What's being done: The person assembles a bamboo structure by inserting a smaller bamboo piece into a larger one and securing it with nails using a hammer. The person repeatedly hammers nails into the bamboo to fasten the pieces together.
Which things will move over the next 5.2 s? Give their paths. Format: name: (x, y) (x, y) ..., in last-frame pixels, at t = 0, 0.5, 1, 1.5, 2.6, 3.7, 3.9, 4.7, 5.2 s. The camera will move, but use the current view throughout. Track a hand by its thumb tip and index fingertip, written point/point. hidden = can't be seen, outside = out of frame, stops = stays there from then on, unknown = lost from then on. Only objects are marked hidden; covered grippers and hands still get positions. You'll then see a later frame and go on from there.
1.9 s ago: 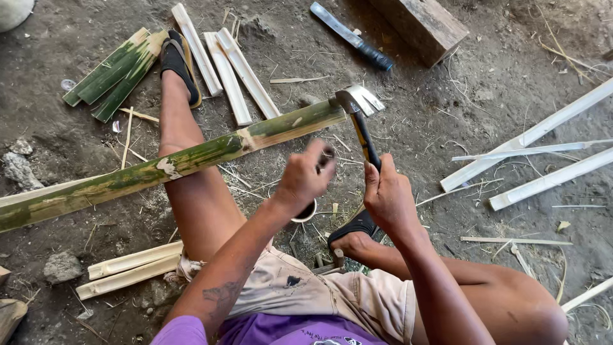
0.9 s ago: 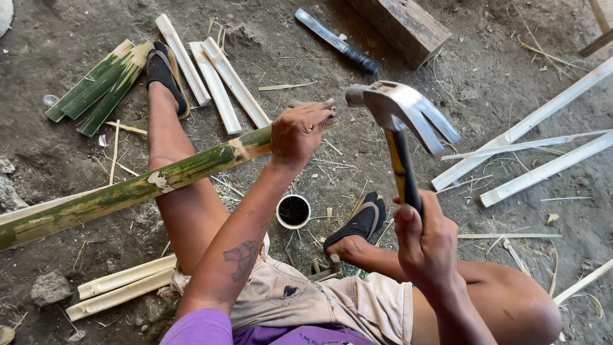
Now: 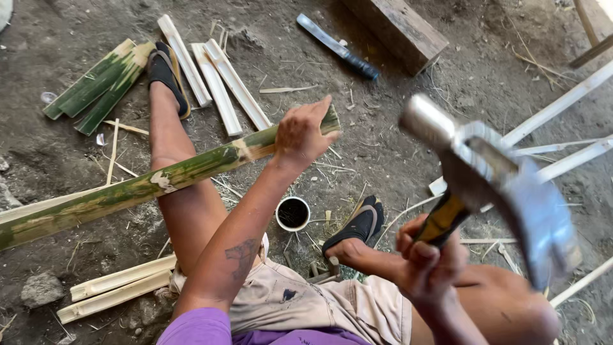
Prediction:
claw hammer with black and yellow handle: (460, 199) (369, 152) (391, 146) (374, 134) (350, 100) (347, 106) (339, 99) (356, 73) (299, 97)
long split-bamboo frame: (182, 173) (183, 172) (184, 175) (178, 170) (228, 137) (418, 104) (400, 103) (347, 101) (376, 95)
left hand: (339, 134)/(330, 95) (341, 125)/(332, 91) (345, 133)/(327, 84) (172, 181)/(159, 133) (308, 126)/(300, 113) (317, 153)/(301, 124) (222, 106)/(210, 98) (234, 119)/(262, 123) (238, 120)/(270, 128)
right hand: (419, 218)/(411, 213) (388, 192)/(391, 193) (384, 188)/(387, 192) (380, 171)/(389, 178) (331, 105)/(330, 98) (333, 122)/(343, 115) (331, 116)/(348, 117) (348, 92)/(359, 94) (288, 111)/(300, 112)

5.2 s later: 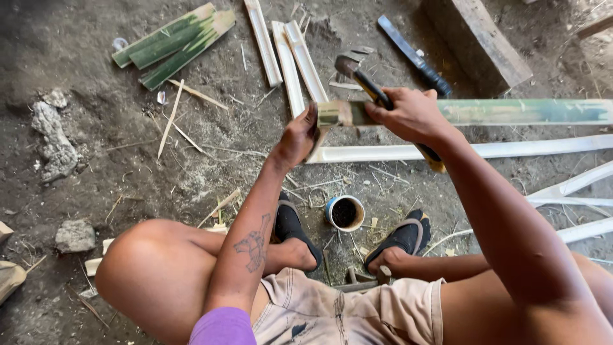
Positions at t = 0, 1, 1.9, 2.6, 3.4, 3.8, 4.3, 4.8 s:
claw hammer with black and yellow handle: (379, 97) (372, 107) (356, 102) (364, 105) (375, 99) (374, 99) (398, 117) (448, 93)
long split-bamboo frame: (465, 112) (453, 122) (460, 121) (459, 122) (455, 119) (456, 118) (456, 117) (483, 114)
left hand: (313, 108)/(337, 122) (296, 112)/(308, 115) (341, 213)/(337, 208) (351, 208)/(341, 203) (327, 104)/(330, 109) (327, 112)/(327, 113) (331, 113)/(329, 108) (333, 108)/(331, 100)
right hand: (366, 109)/(373, 113) (362, 120)/(374, 129) (351, 118)/(364, 123) (357, 120)/(366, 122) (364, 116)/(373, 120) (365, 117)/(374, 123) (412, 163)/(406, 146) (442, 140)/(428, 139)

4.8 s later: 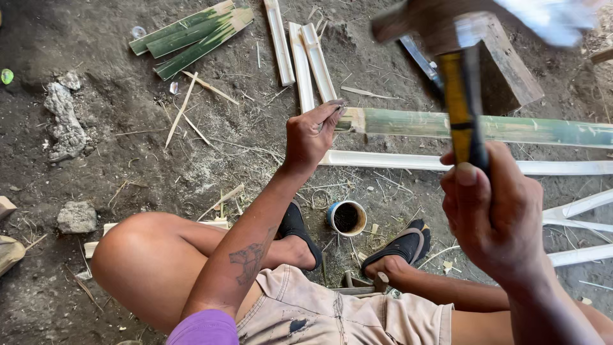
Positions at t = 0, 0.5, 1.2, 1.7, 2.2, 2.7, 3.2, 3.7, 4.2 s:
claw hammer with black and yellow handle: (463, 105) (409, 110) (408, 176) (405, 137) (403, 115) (429, 95) (518, 71) (382, 122) (417, 109)
long split-bamboo frame: (493, 129) (475, 146) (474, 211) (476, 181) (473, 122) (474, 118) (466, 118) (472, 120) (475, 103)
small metal nail: (342, 106) (340, 130) hidden hidden hidden hidden hidden hidden hidden
left hand: (343, 111)/(343, 103) (344, 134)/(344, 128) (341, 236)/(343, 183) (366, 191)/(347, 148) (366, 115)/(351, 110) (368, 111)/(351, 107) (366, 110)/(350, 106) (365, 114)/(349, 106) (348, 197)/(348, 201)
right hand: (453, 151)/(439, 149) (396, 148)/(411, 138) (400, 208)/(410, 202) (401, 174)/(415, 172) (427, 167)/(433, 180) (437, 144)/(437, 155) (479, 130)/(459, 144) (406, 157)/(416, 164) (413, 141)/(417, 156)

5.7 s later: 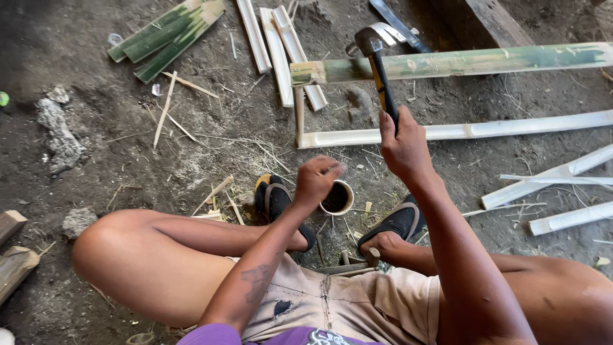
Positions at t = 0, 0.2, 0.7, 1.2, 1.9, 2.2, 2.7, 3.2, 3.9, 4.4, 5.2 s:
claw hammer with black and yellow handle: (381, 84) (383, 88) (384, 90) (383, 90) (354, 74) (358, 51) (345, 96) (374, 99) (351, 106) (384, 167) (356, 187)
long split-bamboo frame: (455, 63) (455, 63) (455, 63) (456, 69) (462, 71) (469, 70) (468, 72) (412, 82) (466, 79) (473, 67) (398, 82)
small metal nail: hidden hidden (288, 57) (302, 75) (313, 76) (315, 75) (319, 79) hidden hidden hidden hidden
left hand: (342, 168)/(340, 168) (299, 121)/(297, 118) (288, 61)/(291, 56) (306, 77)/(303, 71) (314, 80)/(314, 77) (317, 77)/(317, 74) (321, 77)/(320, 75) (337, 104)/(317, 73) (333, 103)/(314, 76) (318, 82)/(303, 70) (243, 100)/(244, 55)
right hand: (382, 114)/(390, 128) (384, 114)/(391, 126) (385, 117)/(391, 130) (385, 120)/(392, 133) (391, 137)/(391, 134) (404, 128)/(399, 135) (388, 138)/(391, 149) (403, 151)/(396, 147) (383, 146)/(393, 156) (401, 186)/(412, 182) (414, 103)/(422, 59)

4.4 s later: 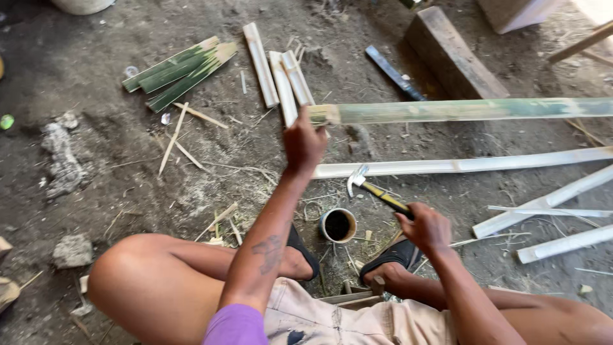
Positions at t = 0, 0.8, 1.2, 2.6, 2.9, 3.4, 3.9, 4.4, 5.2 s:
claw hammer with black and yellow handle: (385, 196) (375, 211) stops
long split-bamboo frame: (460, 110) (395, 120) (360, 118) (210, 114) (261, 106) (272, 133) (305, 127) (335, 116) (343, 135)
short green bamboo slat: (85, 284) (85, 284) (85, 284) (120, 213) (161, 132) (307, 114) (364, 152) (325, 152) (314, 163)
left hand: (322, 117)/(309, 106) (255, 131)/(259, 91) (301, 107)/(288, 122) (162, 198)/(157, 187) (213, 155)/(214, 133) (314, 166)/(302, 156) (284, 124)/(280, 129) (319, 131)/(315, 115) (332, 160)/(327, 132)
right hand: (398, 216)/(408, 212) (411, 139)/(419, 102) (387, 134)/(383, 106) (229, 132)/(217, 101) (275, 131)/(268, 95) (290, 149)/(294, 125) (368, 132)/(375, 129) (323, 146)/(326, 141) (323, 150)/(318, 139)

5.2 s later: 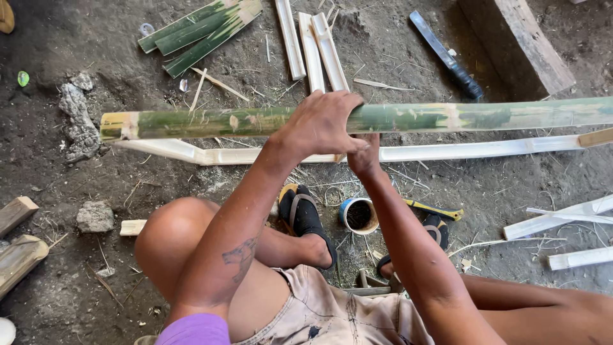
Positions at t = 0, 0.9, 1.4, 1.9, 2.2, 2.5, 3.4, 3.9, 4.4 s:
claw hammer with black and yellow handle: (424, 207) (412, 206) (434, 153) (427, 113) (427, 119) (433, 120) (431, 118) (437, 127) (423, 143)
long split-bamboo frame: (374, 118) (370, 123) (368, 111) (361, 108) (360, 123) (359, 127) (357, 125) (360, 130) (353, 157)
left hand: (359, 147)/(357, 114) (349, 147)/(346, 119) (351, 134)/(345, 107) (376, 192)/(368, 193) (360, 210)/(359, 213) (361, 207)/(360, 210) (359, 209)/(357, 212) (359, 201)/(355, 210) (362, 209)/(358, 209)
right hand: (350, 133)/(345, 120) (404, 206)/(403, 198) (426, 168)/(424, 163) (384, 92)/(387, 93) (381, 102)/(386, 109) (382, 109)/(383, 111) (382, 106)/(383, 107) (382, 113)/(382, 111) (391, 143)/(391, 139)

